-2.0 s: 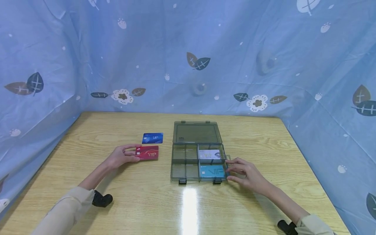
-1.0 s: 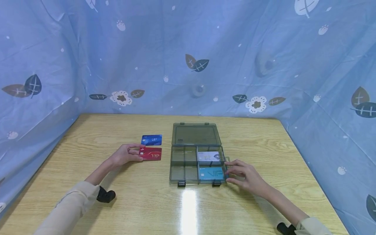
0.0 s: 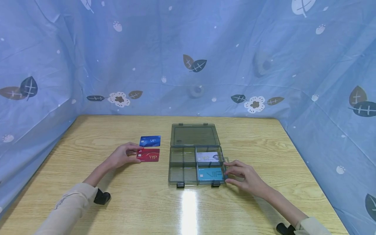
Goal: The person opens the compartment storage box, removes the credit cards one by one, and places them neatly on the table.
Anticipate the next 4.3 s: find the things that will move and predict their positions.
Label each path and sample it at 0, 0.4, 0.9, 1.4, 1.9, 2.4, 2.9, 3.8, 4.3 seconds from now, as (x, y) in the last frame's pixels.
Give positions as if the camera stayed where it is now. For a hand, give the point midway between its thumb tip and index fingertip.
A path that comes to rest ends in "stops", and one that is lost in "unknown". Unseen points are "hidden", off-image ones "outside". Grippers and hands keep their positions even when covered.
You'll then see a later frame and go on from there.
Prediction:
left hand: (141, 155) (142, 156) (141, 155) (141, 155) (141, 156) (142, 150) (156, 156) (179, 166) (193, 170)

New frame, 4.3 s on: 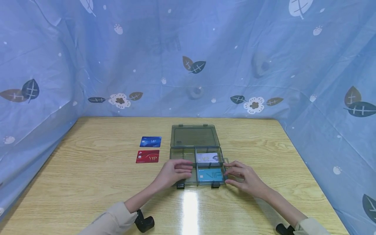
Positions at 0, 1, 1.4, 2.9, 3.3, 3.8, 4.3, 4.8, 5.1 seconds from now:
light blue VIP card: (210, 174) (210, 174) (211, 174) (211, 173) (213, 172) (214, 172) (211, 172) (210, 170) (207, 167)
left hand: (193, 170) (204, 173) (203, 180) (203, 172) (210, 167) (212, 174) (207, 172) (204, 171) (200, 167)

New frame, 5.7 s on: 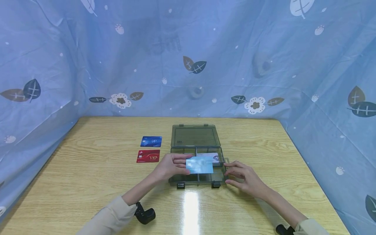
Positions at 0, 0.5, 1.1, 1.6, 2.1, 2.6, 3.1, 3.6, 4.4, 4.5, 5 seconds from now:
light blue VIP card: (199, 165) (188, 165) (176, 164) (167, 166) (157, 170) (148, 172) (141, 174) stops
left hand: (192, 165) (181, 165) (168, 165) (159, 166) (148, 169) (139, 172) (133, 174) (130, 176) (132, 175) stops

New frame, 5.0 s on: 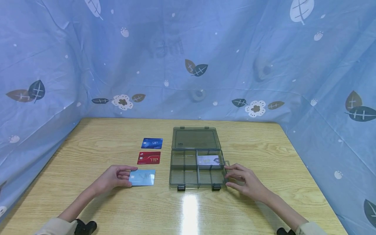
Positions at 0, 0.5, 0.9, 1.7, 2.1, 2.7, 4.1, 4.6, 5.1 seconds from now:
left hand: (135, 177) (135, 178) (137, 177) (139, 178) (138, 176) (137, 172) (177, 157) (190, 158) (199, 158)

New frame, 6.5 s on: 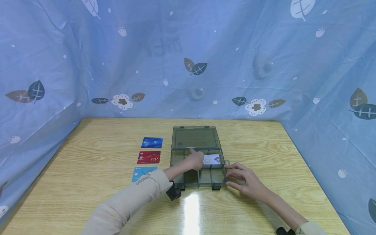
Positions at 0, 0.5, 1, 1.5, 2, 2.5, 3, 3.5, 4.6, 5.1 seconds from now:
white card: (209, 159) (210, 159) (210, 159) (211, 158) (213, 156) (212, 156) (211, 155) (208, 151) (189, 165) (179, 170)

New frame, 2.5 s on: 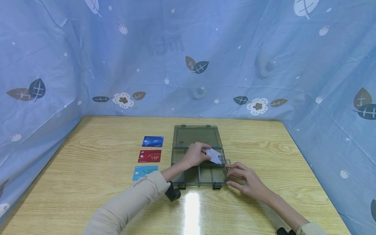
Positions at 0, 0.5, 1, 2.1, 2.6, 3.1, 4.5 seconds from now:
white card: (213, 155) (212, 154) (209, 151) (190, 164) (180, 169) (170, 177) (153, 202)
left hand: (212, 154) (209, 153) (204, 151) (184, 164) (174, 168) (163, 175) (146, 199)

